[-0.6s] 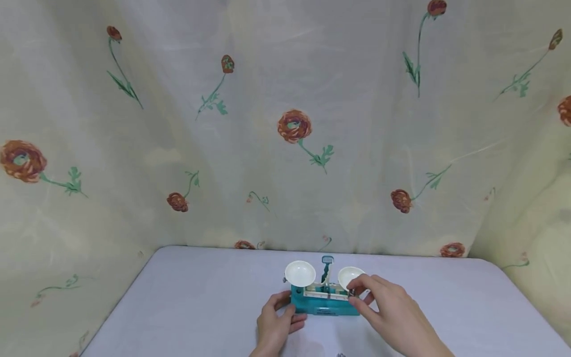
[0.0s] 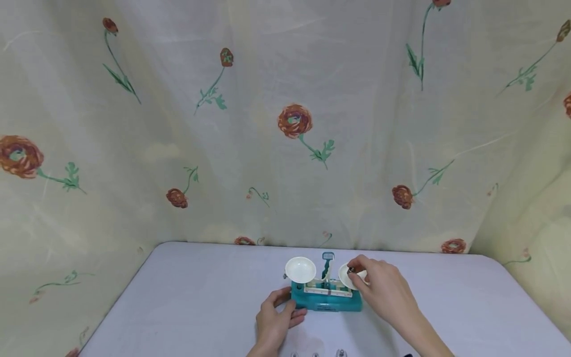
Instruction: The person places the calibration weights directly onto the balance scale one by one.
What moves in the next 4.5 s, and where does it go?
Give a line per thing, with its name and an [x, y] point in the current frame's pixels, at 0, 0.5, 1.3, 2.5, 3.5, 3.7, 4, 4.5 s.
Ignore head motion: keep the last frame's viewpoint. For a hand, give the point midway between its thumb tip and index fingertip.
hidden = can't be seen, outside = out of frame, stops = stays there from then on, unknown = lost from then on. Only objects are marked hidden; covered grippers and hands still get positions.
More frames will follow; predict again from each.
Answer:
right hand: [350, 266] [348, 268] [345, 266] [344, 269] [332, 320] [333, 333] [334, 344] [336, 344]

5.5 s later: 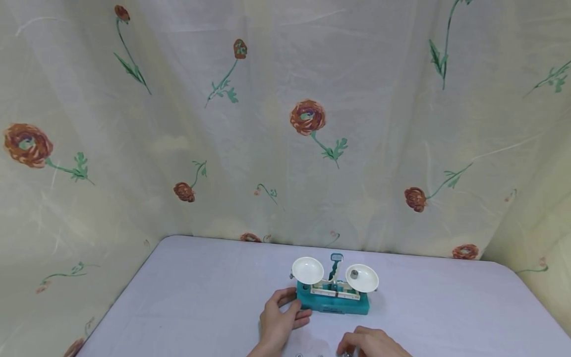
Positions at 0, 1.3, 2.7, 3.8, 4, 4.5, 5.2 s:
medium silver calibration weight: [346, 355] [346, 354] [353, 317] [361, 280] stops
right hand: [343, 350] [344, 350] [349, 311] [359, 277] stops

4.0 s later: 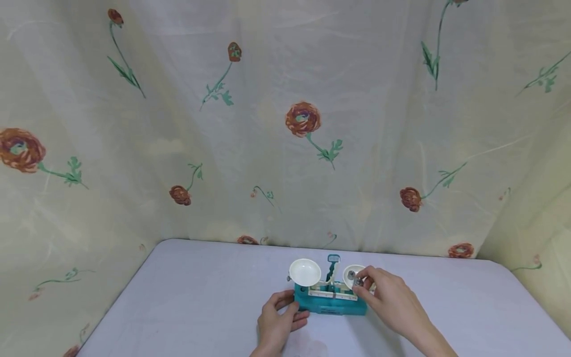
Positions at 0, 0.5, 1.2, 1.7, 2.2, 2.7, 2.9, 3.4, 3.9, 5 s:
right hand: [356, 278] [354, 276] [354, 275] [354, 275] [353, 273] [350, 289] [349, 299] [348, 322] [347, 342] unknown

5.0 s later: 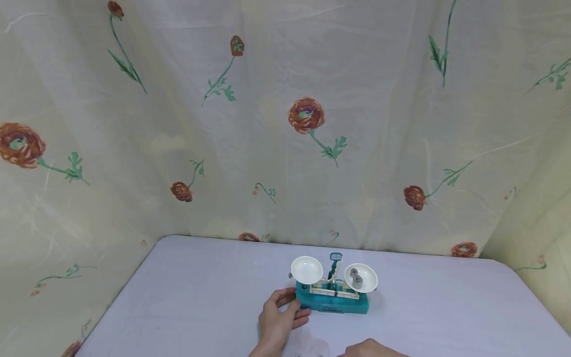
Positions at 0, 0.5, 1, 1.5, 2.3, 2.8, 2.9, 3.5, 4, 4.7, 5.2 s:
large silver calibration weight: hidden hidden hidden hidden [351, 333] [357, 317] [358, 312] [364, 289] [367, 277] stops

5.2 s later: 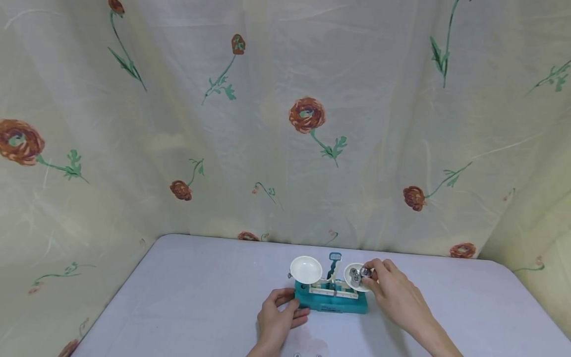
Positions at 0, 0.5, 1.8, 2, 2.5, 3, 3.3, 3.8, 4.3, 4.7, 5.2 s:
right hand: [364, 269] [364, 267] [364, 289] [365, 299] [371, 327] [368, 349] [364, 353] outside outside [365, 348] [364, 319]

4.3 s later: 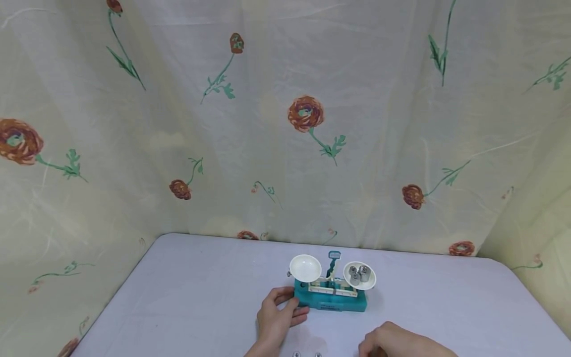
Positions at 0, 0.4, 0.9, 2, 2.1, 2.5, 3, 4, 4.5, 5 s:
small silver calibration weight: hidden hidden [365, 325] [365, 288] [365, 285] [363, 280] stops
right hand: [362, 356] [364, 346] [363, 318] [359, 284] [360, 282] [360, 278] [361, 277] [362, 277] [362, 276] [364, 268]

